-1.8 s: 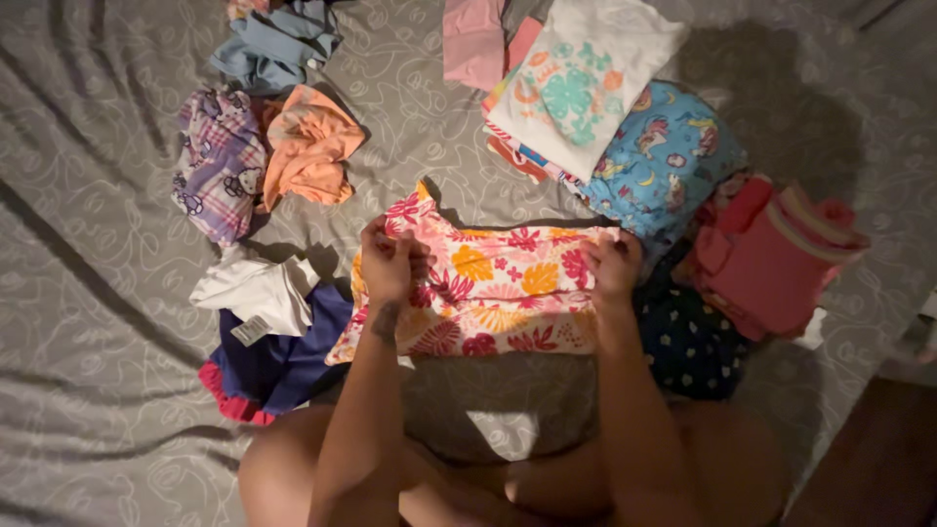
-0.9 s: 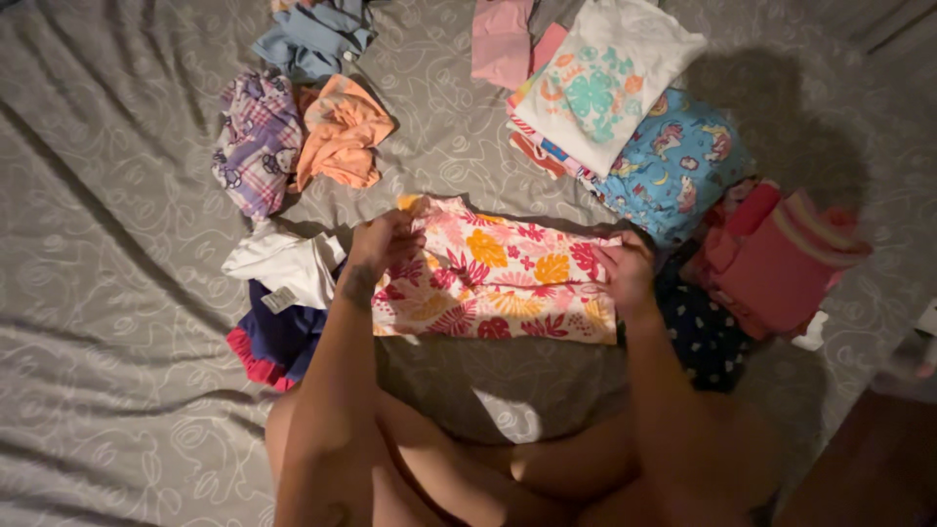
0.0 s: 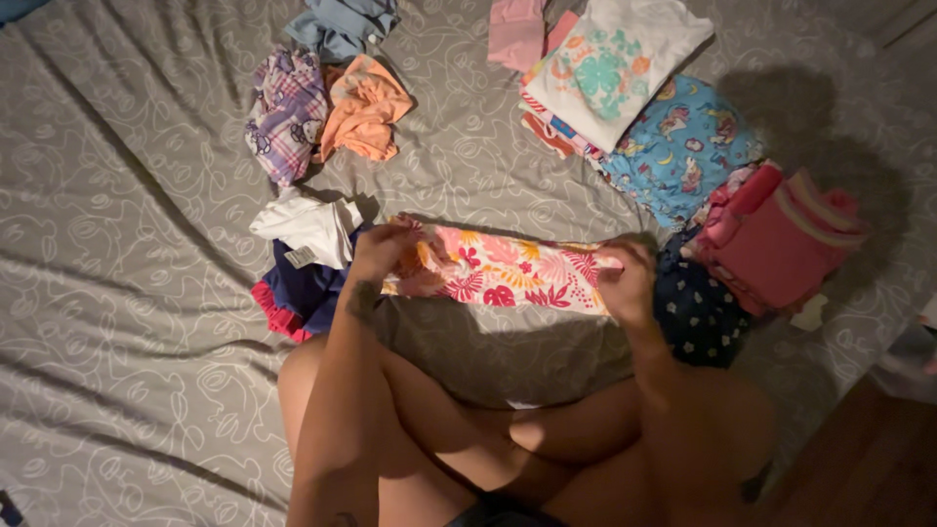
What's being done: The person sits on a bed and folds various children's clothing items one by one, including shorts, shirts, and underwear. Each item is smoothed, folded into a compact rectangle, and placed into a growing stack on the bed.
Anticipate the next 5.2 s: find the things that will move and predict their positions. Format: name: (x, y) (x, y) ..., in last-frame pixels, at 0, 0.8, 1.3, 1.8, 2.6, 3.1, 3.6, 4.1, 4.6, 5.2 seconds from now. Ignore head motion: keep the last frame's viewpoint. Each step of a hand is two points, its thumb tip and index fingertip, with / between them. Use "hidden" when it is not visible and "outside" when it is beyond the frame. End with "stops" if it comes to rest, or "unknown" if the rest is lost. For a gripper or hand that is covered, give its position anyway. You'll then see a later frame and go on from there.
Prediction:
pink and orange leaf-print shirt: (501, 271) (508, 270) (507, 266) (501, 267) (501, 263) (503, 267) (506, 266) (507, 267) (500, 263) (529, 269)
left hand: (410, 238)/(409, 232) (416, 244)/(421, 236) (421, 244)/(421, 233) (419, 243)/(419, 229) (422, 242)/(399, 207) (416, 238)/(402, 216) (476, 245)/(468, 225) (501, 263)/(472, 217) (545, 317)/(537, 254) (530, 298)/(559, 262)
right hand: (607, 269)/(600, 253) (467, 246)/(471, 242) (430, 256)/(448, 244) (436, 285)/(420, 272) (437, 330)/(435, 289) (537, 272)/(559, 245) (619, 242)/(627, 248) (631, 239)/(642, 243) (607, 276)/(612, 246) (647, 266)/(651, 232)

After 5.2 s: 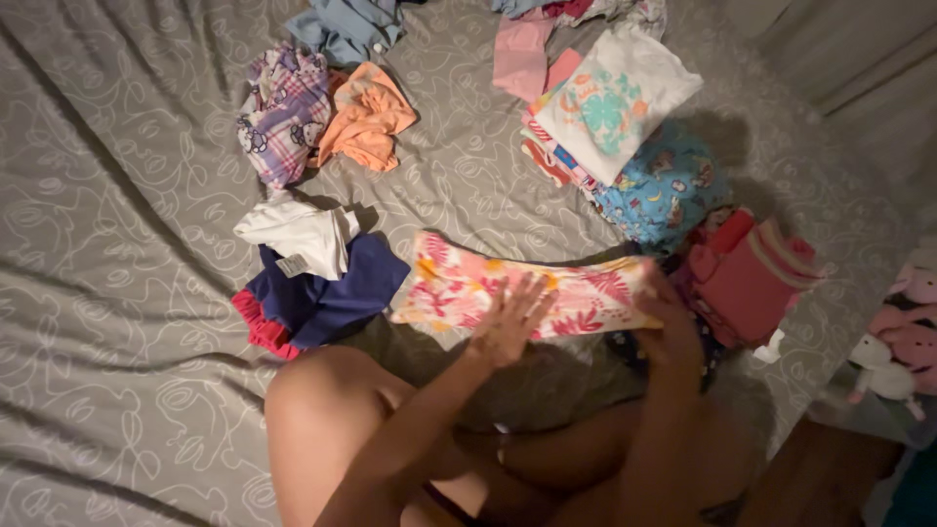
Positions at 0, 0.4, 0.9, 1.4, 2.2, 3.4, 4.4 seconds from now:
pink and orange leaf-print shirt: (521, 294) (483, 282) (489, 292) (495, 293) (517, 302) (599, 334) (727, 353)
left hand: (518, 323)/(551, 290) (480, 355)/(483, 336) (469, 294)/(479, 265) (464, 323)/(453, 251) (465, 258)/(452, 223) (478, 268)/(516, 282) (601, 335)/(601, 316)
right hand: (637, 300)/(642, 268) (478, 276)/(477, 240) (541, 269)/(541, 262) (536, 266)/(543, 269) (523, 290)/(558, 275) (486, 353)/(485, 340) (639, 345)/(633, 318)

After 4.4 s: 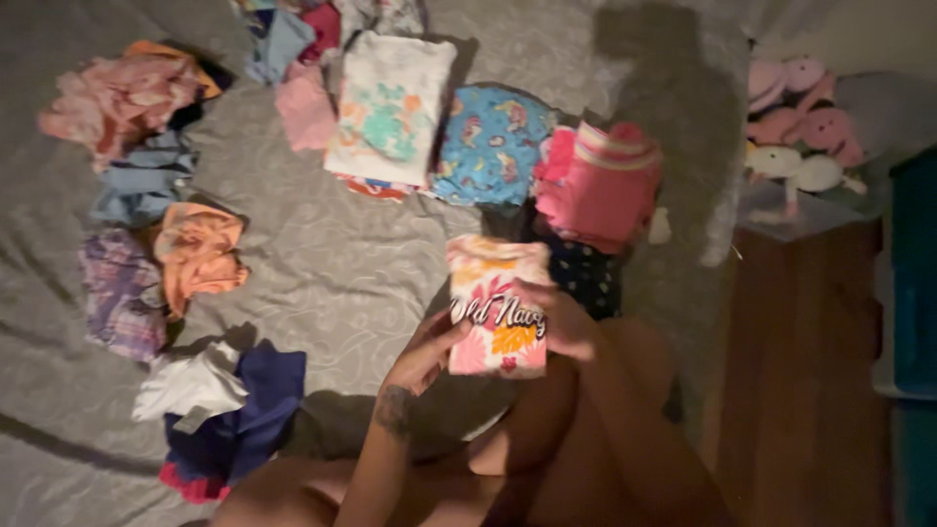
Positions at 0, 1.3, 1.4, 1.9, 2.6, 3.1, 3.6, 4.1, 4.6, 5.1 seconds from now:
pink and orange leaf-print shirt: (498, 307) (538, 280) (535, 276) (524, 315) stops
small white garment: (192, 384) (192, 384) (192, 384) (155, 414) (154, 421) (221, 447) (366, 366) (431, 367) (426, 383) (385, 400)
navy shorts with red waistband: (242, 429) (242, 429) (242, 429) (242, 429) (242, 429) (242, 429) (235, 423) (281, 335) (372, 377) (350, 392)
left hand: (472, 325)/(476, 304) (533, 289)/(512, 270) (526, 289)/(515, 272) (248, 377)/(215, 372) (176, 405)/(188, 380) (176, 423)/(188, 389) (215, 462)/(182, 462) (271, 339)/(258, 301) (339, 396)/(303, 343) (302, 410)/(299, 373)
right hand: (507, 314)/(494, 292) (558, 314)/(547, 291) (561, 305)/(552, 276) (444, 324)/(436, 296) (324, 350)/(303, 357) (328, 326)/(311, 326) (418, 281)/(401, 281) (497, 322)/(492, 285) (495, 337)/(480, 322) (487, 312)/(496, 269)

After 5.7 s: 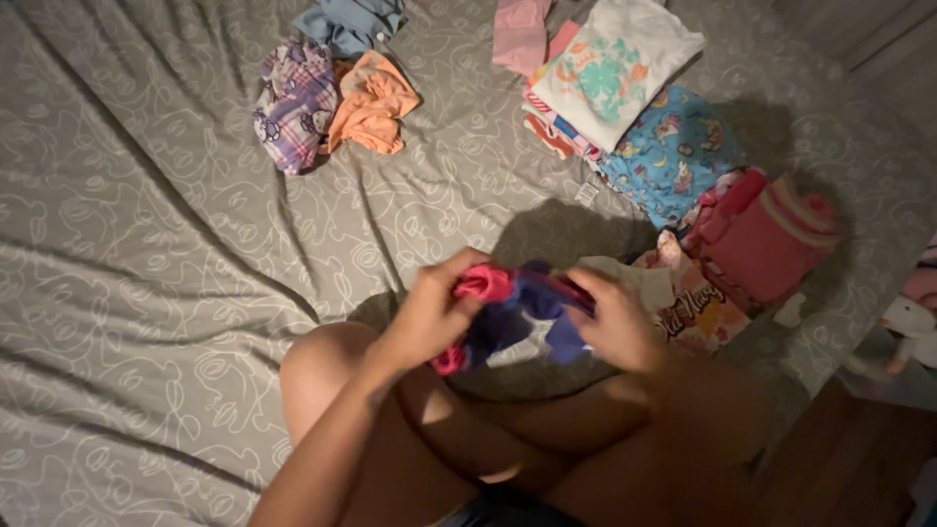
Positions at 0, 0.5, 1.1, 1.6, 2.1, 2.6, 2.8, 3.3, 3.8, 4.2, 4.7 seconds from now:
small white garment: (632, 284) (632, 284) (621, 289) (644, 293) (822, 313) outside (830, 389) (480, 302) (479, 283) (477, 262) (472, 256)
navy shorts with red waistband: (512, 310) (461, 247) (496, 230) (471, 241) (505, 251) (505, 251) (477, 256) (469, 222) stops
left hand: (476, 296)/(493, 268) (412, 216)/(390, 202) (503, 279)/(506, 249) (482, 258)/(481, 237) (536, 272)/(536, 258) (496, 250)/(491, 234) (409, 267)/(393, 230) (401, 258)/(386, 252) (448, 259)/(428, 235) (444, 253)/(431, 243) (438, 270)/(433, 257)
right hand: (560, 305)/(558, 284) (592, 178)/(597, 157) (638, 298)/(667, 286) (650, 286)/(685, 260) (825, 303)/(868, 282) outside (728, 247)/(758, 222) (539, 268)/(538, 258) (507, 321)/(538, 308) (527, 293)/(532, 282) (509, 310)/(492, 286)

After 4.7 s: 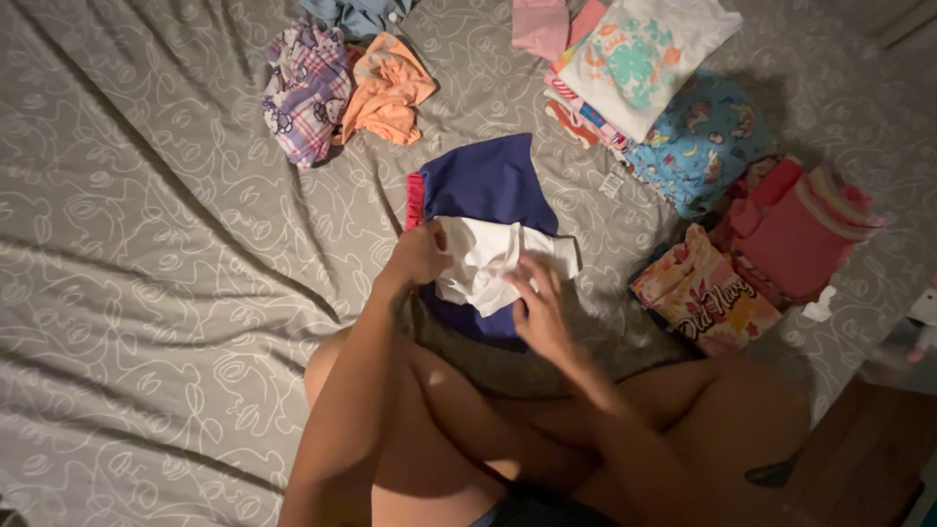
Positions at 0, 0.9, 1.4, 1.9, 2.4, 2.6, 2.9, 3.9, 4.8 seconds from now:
small white garment: (498, 263) (477, 261) (468, 274) (464, 261) (464, 261) (463, 250) (460, 233) (456, 200) (469, 259)
navy shorts with red waistband: (480, 205) (480, 205) (480, 215) (482, 205) (482, 264) (480, 283) (480, 287) (513, 175) (520, 208)
left hand: (447, 260)/(441, 245) (435, 281)/(430, 257) (422, 232)/(412, 204) (430, 186)/(427, 173) (401, 264)/(412, 260) (406, 299)/(413, 274) (432, 290)/(407, 253) (413, 6)/outside outside
right hand: (523, 303)/(505, 278) (495, 295)/(481, 279) (489, 302)/(477, 292) (509, 175)/(524, 157) (544, 292)/(523, 282) (543, 319)/(519, 312) (522, 283)/(533, 272) (484, 146)/(483, 118) (503, 151)/(510, 128)

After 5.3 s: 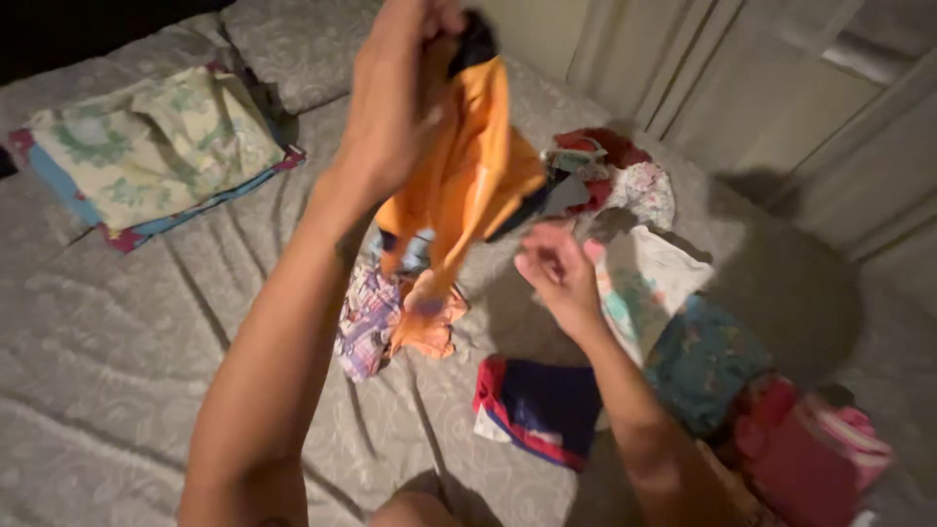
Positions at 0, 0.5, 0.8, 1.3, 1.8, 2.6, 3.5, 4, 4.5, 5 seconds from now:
small white garment: (489, 426) (489, 426) (489, 426) (489, 426) (489, 426) (489, 426) hidden hidden hidden (477, 369)
navy shorts with red waistband: (539, 408) (539, 408) (539, 408) (539, 408) (539, 408) (539, 408) (539, 408) (539, 408) (525, 336) (518, 342)
orange long-sleeved zip top: (461, 161) (490, 328) (542, 388) (553, 433) (526, 459) (528, 462) (510, 446) (512, 447) (504, 439) (501, 446)
left hand: (447, 63)/(446, 28) (599, 346)/(550, 178) (457, 343)/(470, 288) (461, 489)/(474, 471) (493, 502)/(486, 489) (558, 523)/(567, 500) (561, 500)/(554, 506) (438, 380)/(424, 376) (430, 304)/(429, 302) (358, 323)/(352, 321)
right hand: (520, 270)/(533, 243) (674, 367)/(700, 291) (866, 402)/(840, 365) (743, 475)/(735, 451) (667, 507)/(667, 505) (727, 439)/(734, 423) (613, 348)/(614, 331) (503, 317)/(503, 309) (562, 334)/(591, 316) (556, 347)/(586, 353)

